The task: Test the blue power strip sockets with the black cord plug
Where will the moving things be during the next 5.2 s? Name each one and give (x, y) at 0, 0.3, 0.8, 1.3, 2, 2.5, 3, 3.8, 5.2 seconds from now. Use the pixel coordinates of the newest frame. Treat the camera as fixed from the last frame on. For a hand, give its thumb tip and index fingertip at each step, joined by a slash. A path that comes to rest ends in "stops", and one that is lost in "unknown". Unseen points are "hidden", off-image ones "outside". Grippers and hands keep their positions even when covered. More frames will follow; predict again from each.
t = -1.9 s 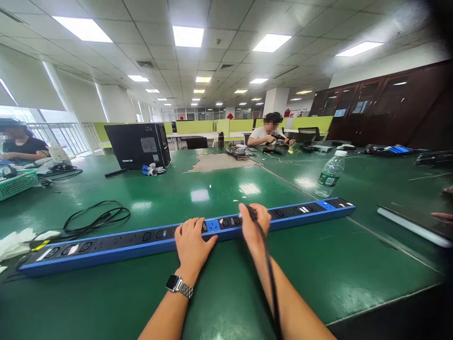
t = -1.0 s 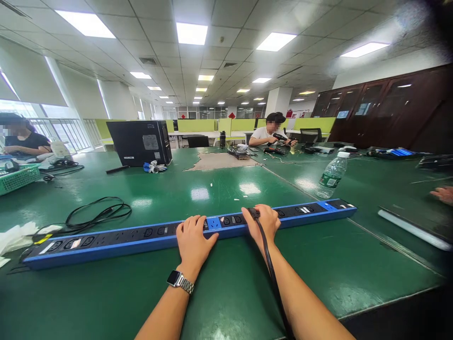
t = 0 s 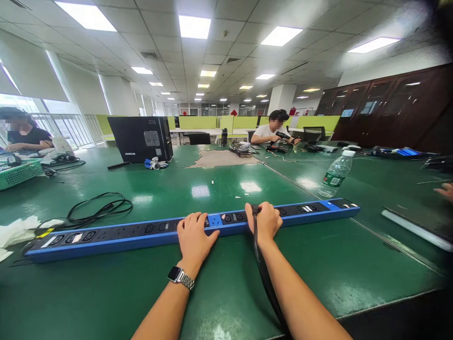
right hand: (249, 205)/(256, 210) (250, 204)/(257, 211) (250, 202)/(257, 213) (244, 207)/(250, 210) (245, 208)/(251, 212) (249, 208)/(252, 211) (250, 205)/(251, 211) (246, 208)/(252, 214) (249, 215)/(252, 213)

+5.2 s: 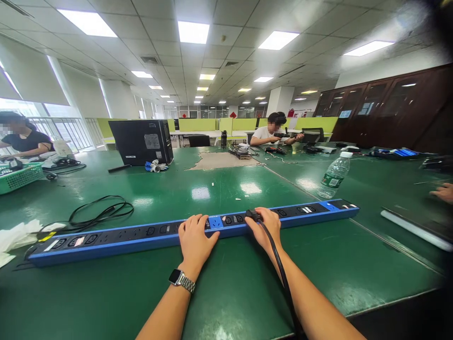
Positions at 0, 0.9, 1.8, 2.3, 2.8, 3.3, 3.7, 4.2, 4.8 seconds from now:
black power cord plug: (253, 215) (225, 222) (214, 218) (214, 219) (216, 221) (208, 213) (167, 221) (171, 223) (174, 225)
left hand: (214, 230)/(210, 217) (227, 228)/(223, 218) (218, 219)/(212, 210) (219, 219)/(213, 214) (219, 222)/(216, 214) (213, 213)/(208, 206) (174, 219)/(170, 214) (177, 223)/(175, 218) (179, 227)/(177, 220)
right hand: (249, 217)/(252, 214) (228, 227)/(228, 222) (239, 218)/(237, 221) stops

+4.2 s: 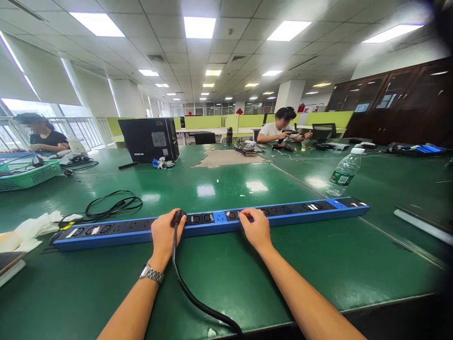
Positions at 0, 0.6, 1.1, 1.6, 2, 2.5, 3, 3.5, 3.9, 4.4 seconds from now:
black power cord plug: (178, 216) (181, 218) (181, 217) (179, 213) (213, 212) (221, 214) (220, 215) (221, 206) (256, 205) (255, 210)
left hand: (184, 216)/(181, 212) (186, 220)/(184, 214) (185, 220)/(181, 210) (185, 215)/(180, 208) (218, 213)/(215, 206) (223, 217)/(221, 209) (217, 221)/(217, 207) (221, 224)/(216, 206) stops
right hand: (242, 214)/(240, 217) (242, 214)/(240, 218) (242, 214)/(240, 217) (242, 213)/(240, 217) (242, 213)/(240, 217) (239, 213)/(238, 217) (221, 216)/(225, 230) (223, 210)/(228, 222) (261, 205)/(264, 212) (258, 209)/(263, 216)

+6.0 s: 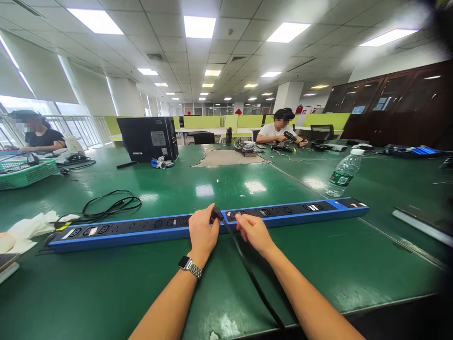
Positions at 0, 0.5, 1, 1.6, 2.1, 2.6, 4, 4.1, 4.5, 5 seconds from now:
black power cord plug: (216, 212) (221, 216) (223, 216) (212, 206) (186, 210) (177, 215) (180, 205) (197, 210) (218, 211) (222, 216)
left hand: (215, 218)/(215, 205) (218, 218)/(222, 208) (220, 221)/(225, 209) (213, 210)/(212, 200) (190, 212)/(189, 207) (184, 217)/(181, 210) (189, 209)/(182, 200) (202, 212)/(198, 204) (222, 214)/(220, 208) (219, 221)/(222, 211)

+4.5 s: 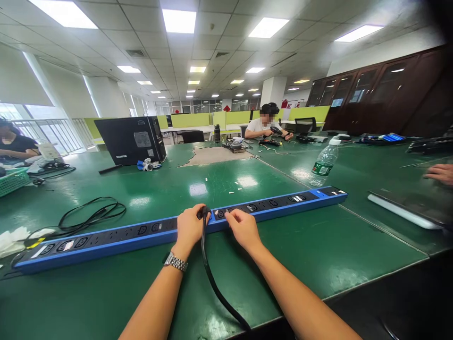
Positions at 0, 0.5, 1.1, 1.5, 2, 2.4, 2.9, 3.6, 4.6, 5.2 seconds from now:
black power cord plug: (205, 212) (208, 216) (207, 208) (242, 203) (243, 206) (244, 206) (245, 206) (241, 209) (202, 215) (207, 216)
left hand: (208, 214)/(207, 207) (205, 221)/(209, 211) (208, 227)/(205, 207) (212, 229)/(209, 212) (212, 228)/(208, 212) (211, 228)/(208, 212) (211, 229)/(208, 212) (212, 229)/(208, 212) (197, 221)/(200, 207) (205, 220)/(209, 209)
right hand: (226, 213)/(230, 225) (220, 210)/(221, 224) (208, 210)/(207, 221) (245, 197)/(248, 208) (244, 201)/(250, 213) (246, 203)/(251, 214) (248, 201)/(252, 212) (244, 205)/(245, 214) (226, 204)/(227, 221) (224, 208)/(225, 224)

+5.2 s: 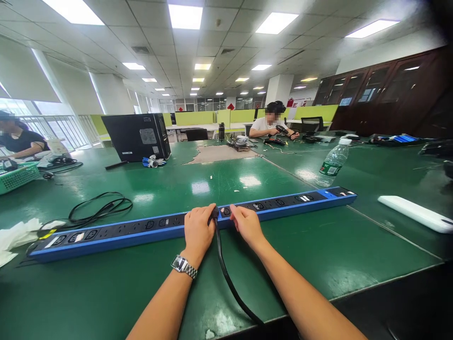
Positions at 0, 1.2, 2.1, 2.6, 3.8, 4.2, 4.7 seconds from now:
black power cord plug: (214, 212) (216, 213) (180, 210) (172, 212) (174, 218) (173, 219) (161, 205)
left hand: (212, 216)/(216, 206) (212, 216)/(216, 206) (183, 212)/(181, 205) (177, 216)/(175, 208) (177, 224)/(176, 215) (177, 222)/(176, 214) (166, 207)/(159, 200)

